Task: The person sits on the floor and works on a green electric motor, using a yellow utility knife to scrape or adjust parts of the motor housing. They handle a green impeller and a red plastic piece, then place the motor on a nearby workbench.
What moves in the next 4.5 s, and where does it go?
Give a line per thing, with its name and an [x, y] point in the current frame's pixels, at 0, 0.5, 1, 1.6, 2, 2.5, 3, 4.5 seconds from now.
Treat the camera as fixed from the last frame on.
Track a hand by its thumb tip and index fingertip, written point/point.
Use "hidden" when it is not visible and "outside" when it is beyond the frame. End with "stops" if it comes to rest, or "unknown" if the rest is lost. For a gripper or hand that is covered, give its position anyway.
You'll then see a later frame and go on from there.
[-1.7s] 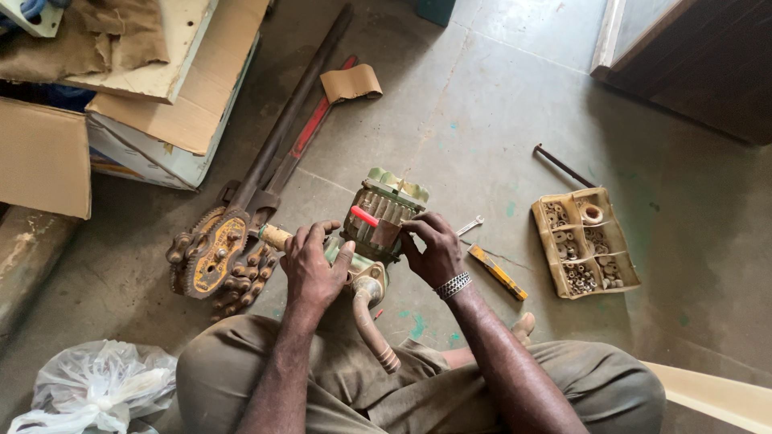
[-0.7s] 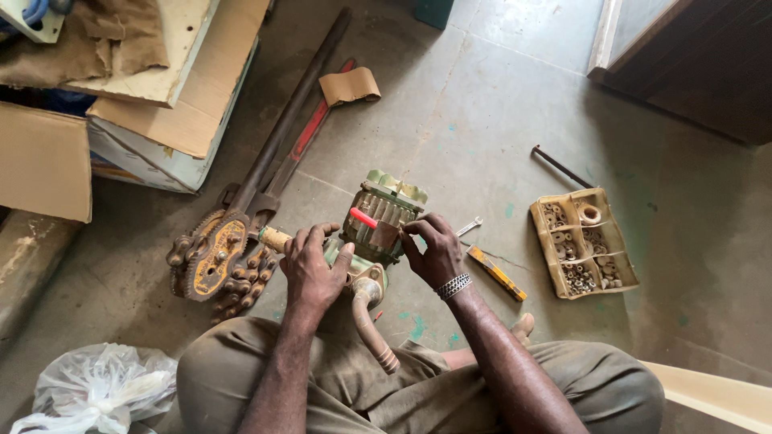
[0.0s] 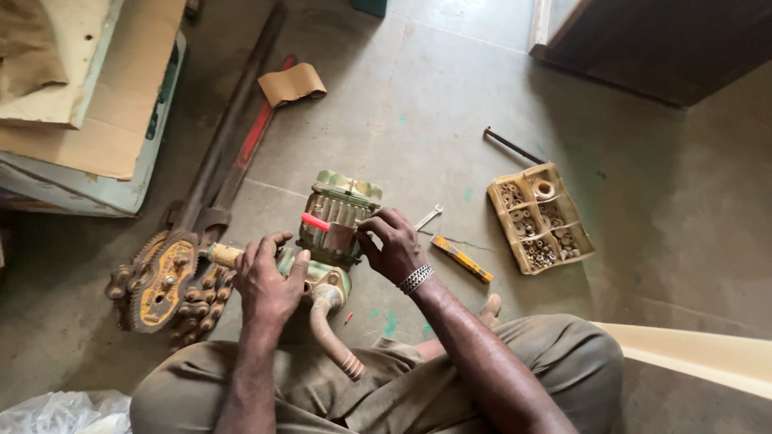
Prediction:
right hand: [360, 233]/[362, 227] [360, 233]/[362, 228] [360, 235]/[360, 227] [356, 232]/[364, 232] [355, 231]/[359, 228] [366, 242]/[366, 238] [365, 244]/[367, 245] [354, 236]/[354, 230]

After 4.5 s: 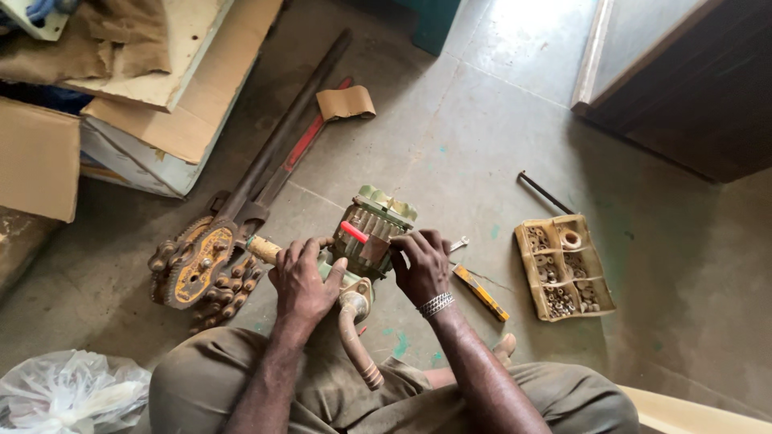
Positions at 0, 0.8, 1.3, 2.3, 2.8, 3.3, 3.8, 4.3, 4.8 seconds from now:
green electric pump motor: [364, 247] [366, 247] [366, 244] [368, 252] [363, 251] [365, 253] [358, 252] [362, 227] [402, 182]
yellow utility knife: [481, 293] [457, 252] [423, 259] [434, 263] [419, 272] [427, 275] [438, 299] [444, 291] [531, 269]
left hand: [344, 264]/[329, 242] [360, 258]/[341, 235] [357, 255]/[339, 235] [351, 301]/[342, 276] [372, 305]/[348, 279] [377, 300]/[359, 284] [368, 297]/[361, 293] [416, 180]/[406, 196] [435, 91]/[410, 95]
right hand: [393, 249]/[395, 243] [460, 250]/[460, 248] [434, 263]/[445, 254] [426, 256]/[432, 252] [418, 272]/[427, 261] [431, 270]/[438, 263] [419, 306]/[428, 296] [431, 295]/[438, 282] [527, 279]/[544, 265]

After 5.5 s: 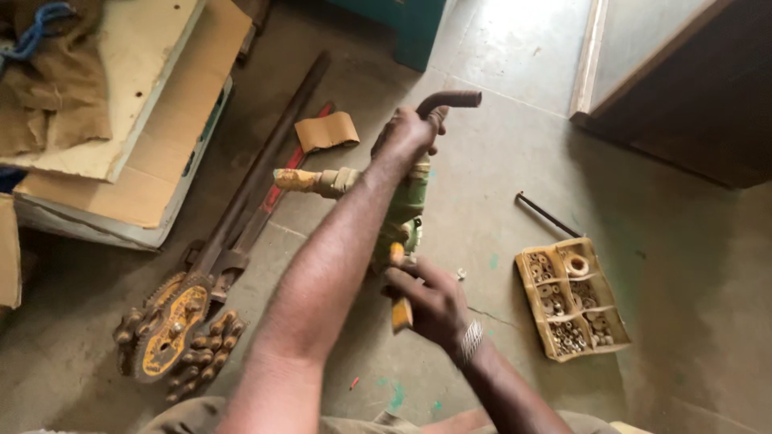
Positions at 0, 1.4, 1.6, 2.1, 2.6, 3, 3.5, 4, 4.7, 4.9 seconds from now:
green electric pump motor: [401, 211] [377, 273] [358, 280] [347, 289] [345, 287] [343, 290] [339, 290] [346, 294] [356, 280] [356, 279]
yellow utility knife: [399, 289] [565, 268] [519, 274] [507, 323] [447, 304] [457, 306] [469, 307] [489, 236] [455, 230] [486, 229]
left hand: [449, 108]/[441, 131] [351, 305]/[358, 304] [285, 272]/[285, 263] [273, 274]/[283, 271] [275, 277]/[283, 267] [272, 278]/[280, 270] [259, 273]/[261, 266] [275, 281]/[281, 273] [278, 274]/[284, 267] [278, 275]/[285, 268]
right hand: [385, 298]/[388, 279] [583, 253]/[567, 258] [531, 256]/[522, 265] [514, 302]/[507, 298] [463, 291]/[462, 295] [471, 293]/[464, 297] [486, 294]/[470, 294] [504, 227]/[494, 228] [472, 220]/[463, 223] [500, 223]/[490, 224]

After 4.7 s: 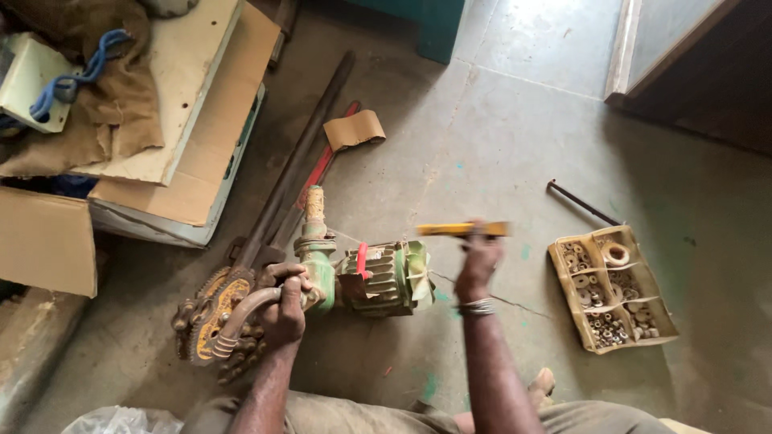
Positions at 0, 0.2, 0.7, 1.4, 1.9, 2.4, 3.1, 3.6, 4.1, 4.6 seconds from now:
green electric pump motor: [365, 280] [366, 279] [363, 280] [360, 292] [367, 286] [366, 285] [370, 288] [377, 310] [381, 322] [385, 318]
yellow utility knife: [463, 229] [493, 227] [458, 235] [475, 286] [475, 292] stops
left hand: [293, 276]/[298, 269] [293, 277]/[299, 270] [293, 276]/[299, 269] [293, 276]/[298, 270] [290, 276]/[296, 268] [290, 276]/[295, 267] [297, 261]/[304, 260] [296, 286]/[309, 279] [301, 344]/[306, 320] [309, 342]/[320, 330]
right hand: [480, 218]/[472, 222] [508, 220]/[499, 222] [505, 221]/[491, 226] [458, 282]/[479, 264] [424, 302]/[423, 254] [417, 290]/[428, 269] [424, 279]/[433, 303] [436, 278]/[447, 304] [449, 281]/[442, 290] [450, 278]/[441, 286]

